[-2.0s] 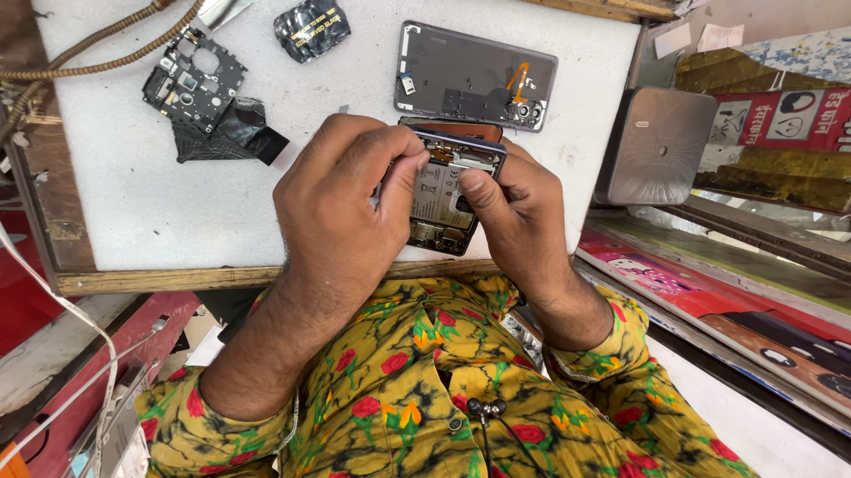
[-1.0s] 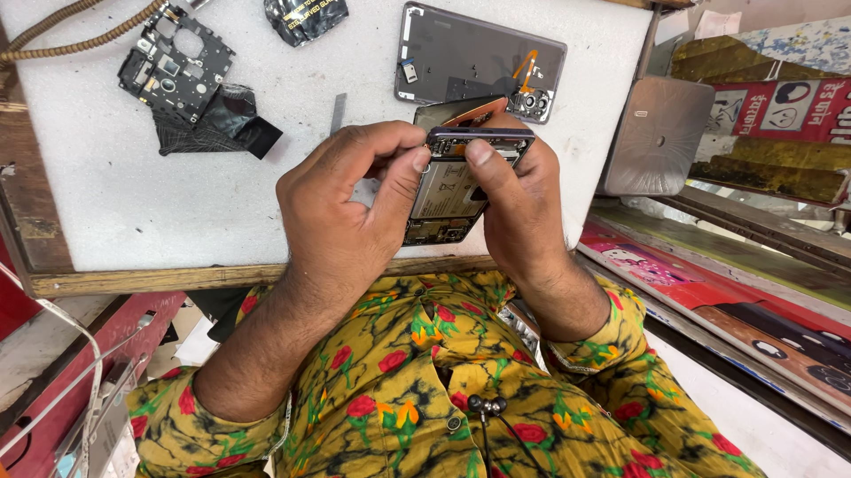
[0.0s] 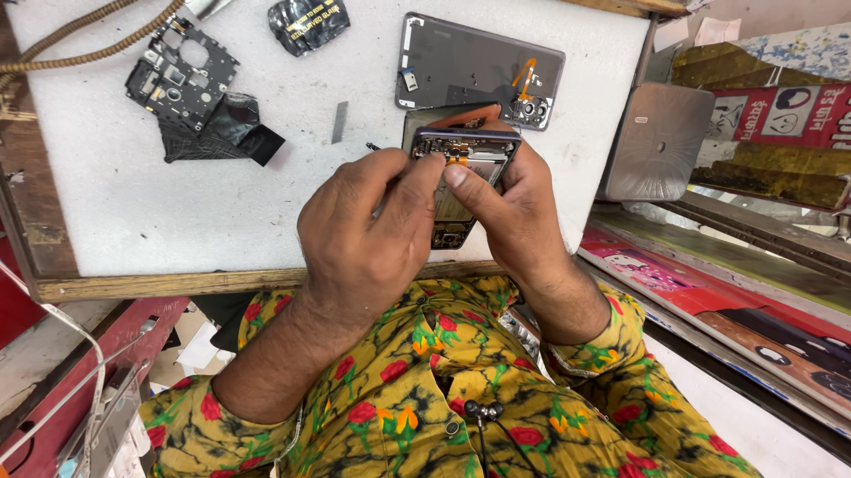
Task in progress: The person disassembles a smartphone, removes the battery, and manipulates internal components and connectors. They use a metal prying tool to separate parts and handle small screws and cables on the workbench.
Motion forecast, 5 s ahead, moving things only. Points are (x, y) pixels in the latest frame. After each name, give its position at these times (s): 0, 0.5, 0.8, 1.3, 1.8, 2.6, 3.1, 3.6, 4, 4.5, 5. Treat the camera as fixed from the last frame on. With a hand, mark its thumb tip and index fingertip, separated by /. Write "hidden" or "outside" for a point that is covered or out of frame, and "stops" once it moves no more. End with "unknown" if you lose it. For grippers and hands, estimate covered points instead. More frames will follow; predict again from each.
phone display panel: (449, 117) (452, 116) (457, 122) (461, 126) (469, 126) (489, 115) (488, 125) (491, 129) (498, 135) (495, 140) (474, 129)
thin metal blade: (339, 122) (339, 122) (339, 122) (339, 122) (339, 122) (347, 112) (429, 164) hidden hidden hidden hidden
left hand: (421, 180)/(431, 153) (427, 172)/(430, 151) (443, 183)/(448, 160) (429, 178)/(446, 144) (416, 165)/(418, 153) (355, 128)/(332, 115) (415, 195)/(417, 167) (425, 178)/(431, 153) (430, 181)/(423, 173) (423, 178)/(416, 164) (427, 177)/(426, 162)
right hand: (455, 172)/(454, 144) (457, 163)/(457, 164) (451, 162)/(464, 160) (450, 169)/(463, 157) (455, 170)/(471, 158) (481, 155)/(484, 130) (475, 168)/(482, 155) (474, 172)/(481, 154) (468, 174)/(482, 165) (469, 176)/(480, 164) (475, 169)/(484, 154)

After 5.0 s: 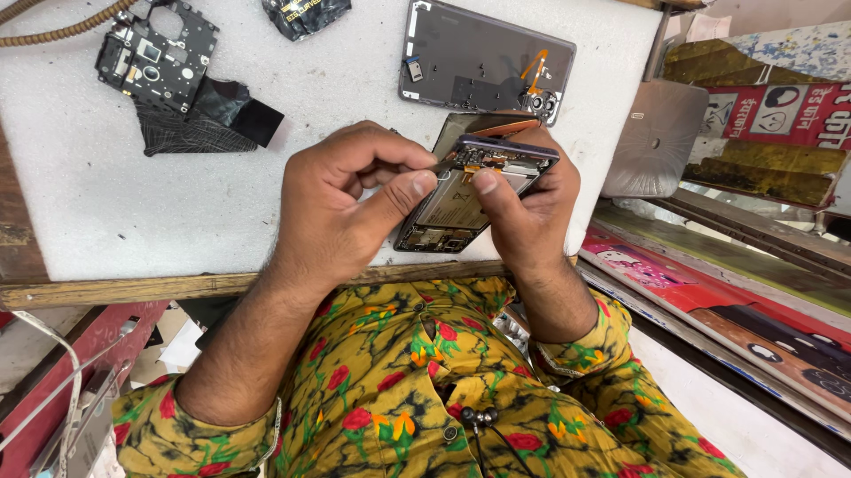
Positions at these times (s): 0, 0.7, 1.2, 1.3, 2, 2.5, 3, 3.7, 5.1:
smartphone frame: (468, 197) (492, 205) (489, 208) (490, 206) (504, 256) (569, 243) (606, 266) (506, 210) (489, 209)
phone display panel: (481, 127) (479, 161) (480, 172) (480, 166) (479, 234) hidden hidden (67, 25) hidden
phone circuit board on wire: (399, 157) (401, 175) (397, 183) (397, 183) hidden hidden hidden (475, 154) (439, 164)
left hand: (432, 179)/(430, 164) (443, 221)/(436, 207) (426, 233)/(418, 229) (426, 237)/(417, 231) (427, 251)/(438, 157) (494, 311)/(479, 303) (433, 264)/(441, 263) outside unknown
right hand: (482, 171)/(490, 154) (491, 214)/(484, 178) (488, 218)/(473, 182) (492, 212)/(473, 175) (506, 267)/(490, 250) (563, 282)/(537, 270) (643, 275)/(596, 279) (563, 200)/(545, 174) (540, 200)/(520, 166)

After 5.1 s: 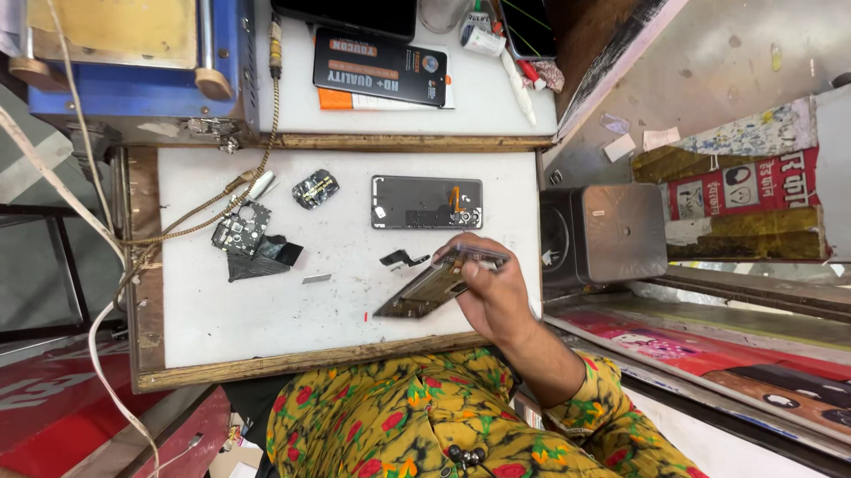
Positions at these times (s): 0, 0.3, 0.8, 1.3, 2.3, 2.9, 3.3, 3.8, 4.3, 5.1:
smartphone frame: (439, 281) (418, 304) (372, 254) (392, 244) (403, 212) (385, 234) (394, 227) (428, 214) (450, 263) (426, 323)
phone circuit board on wire: (402, 259) (392, 254) (318, 221) (338, 216) (344, 262) (342, 278) (346, 280) (348, 268) (353, 262) (346, 266)
right hand: (467, 270)/(453, 252) (420, 378)/(415, 370) (430, 282)/(427, 241) (431, 285)/(414, 260) (426, 267)/(415, 239) (422, 279)/(412, 250) (426, 271)/(420, 243) (449, 266)/(436, 240) (431, 302)/(440, 281) (396, 313)/(398, 297)

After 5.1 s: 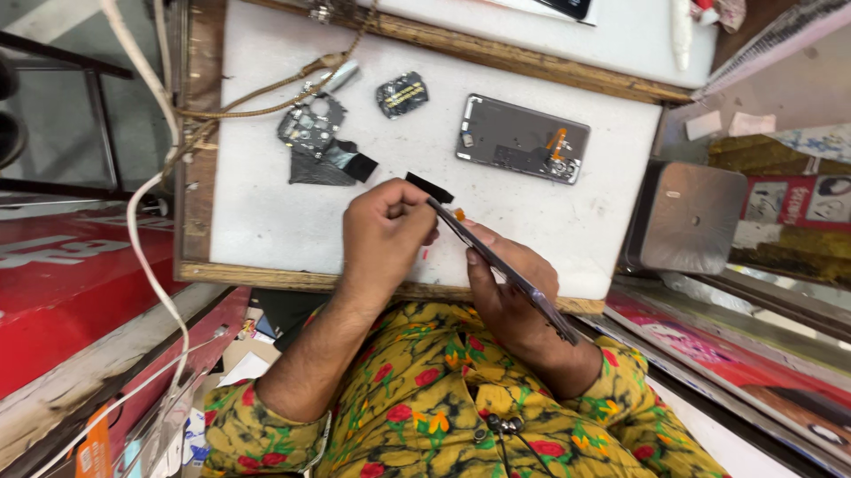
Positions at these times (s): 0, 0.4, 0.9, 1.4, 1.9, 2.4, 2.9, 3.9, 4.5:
smartphone frame: (503, 270) (551, 205) (518, 237) (510, 245) (541, 208) (562, 219) (570, 224) (555, 263) (557, 264)
phone circuit board on wire: (428, 187) (429, 179) (420, 180) (426, 188) (440, 200) (422, 186) (456, 208) stops
left hand: (430, 208)/(432, 213) (438, 223)/(438, 222) (423, 205)/(419, 193) (411, 206)/(409, 202) (423, 241)/(423, 229) (429, 225)/(421, 210) (443, 213)/(434, 205) (436, 214)/(429, 194) (434, 209)/(435, 193)
right hand: (472, 252)/(480, 235) (515, 232)/(522, 218) (486, 244)/(497, 230) (479, 246)/(492, 230) (522, 243)/(503, 203) (526, 258)/(531, 223) (519, 258)/(527, 257) (506, 269)/(542, 248) (508, 267)/(562, 255)

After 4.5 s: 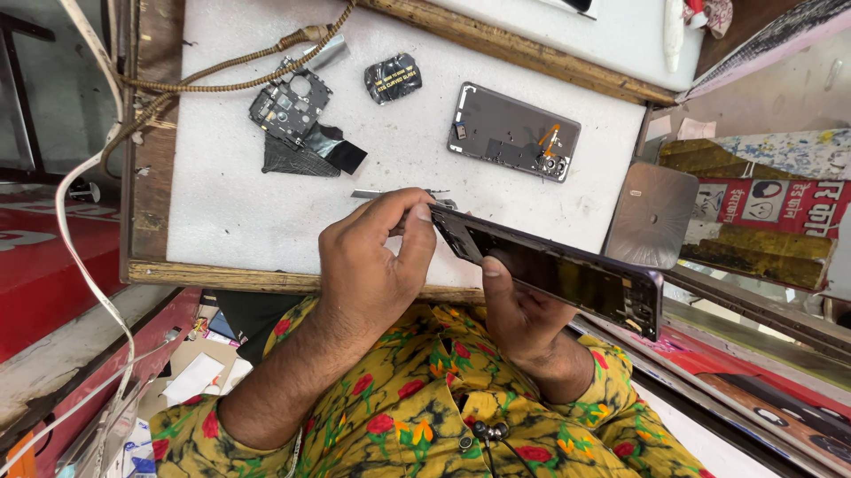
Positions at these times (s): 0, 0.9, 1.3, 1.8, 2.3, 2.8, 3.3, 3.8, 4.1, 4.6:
smartphone frame: (548, 270) (508, 250) (514, 243) (564, 203) (564, 238) (589, 205) (565, 239) (508, 271) (503, 270) (573, 217)
phone circuit board on wire: (444, 204) hidden hidden (463, 184) (428, 175) (460, 164) (444, 169) (428, 174) (425, 169) (437, 184)
left hand: (423, 210)/(424, 193) (411, 203)/(399, 193) (405, 218)/(398, 222) (401, 248)/(397, 258) (442, 223)/(445, 205) (456, 280)/(446, 282) (443, 203)/(432, 186) (427, 194)/(424, 189) (421, 204)/(415, 202) (448, 231)/(441, 209)
right hand: (494, 268)/(551, 259) (462, 252)/(495, 228) (464, 247)/(475, 226) (527, 234)/(544, 188) (508, 255)/(516, 243) (546, 236)/(563, 197) (502, 243)/(545, 207) (471, 245)/(480, 225) (472, 253)/(505, 235) (518, 240)/(528, 219)

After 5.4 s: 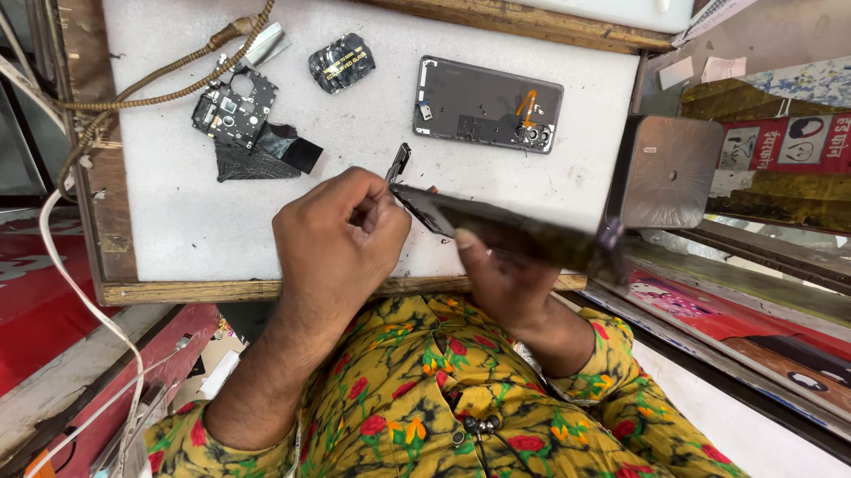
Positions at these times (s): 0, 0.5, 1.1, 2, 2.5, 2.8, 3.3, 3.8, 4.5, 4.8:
smartphone frame: (508, 231) (540, 181) (547, 250) (487, 206) (445, 226) (416, 197) (407, 193) (422, 180) (420, 179) (428, 175)
thin metal blade: hidden hidden hidden hidden hidden hidden (158, 9) (412, 122) (400, 117) (415, 117)
left hand: (385, 197)/(379, 203) (415, 205)/(407, 202) (409, 210)/(415, 207) (393, 199)/(389, 191) (400, 199)/(394, 176) outside (174, 51)/(155, 26) (407, 140)/(403, 119) (400, 130)/(389, 115) (416, 133)/(410, 121)
right hand: (466, 232)/(472, 211) (501, 217)/(517, 170) (488, 253)/(547, 229) (455, 279)/(442, 262) (427, 225)/(423, 186) (436, 166)/(428, 127) (429, 173)/(426, 123) (441, 173)/(442, 122) (439, 176)/(441, 122) (442, 174)/(448, 120)

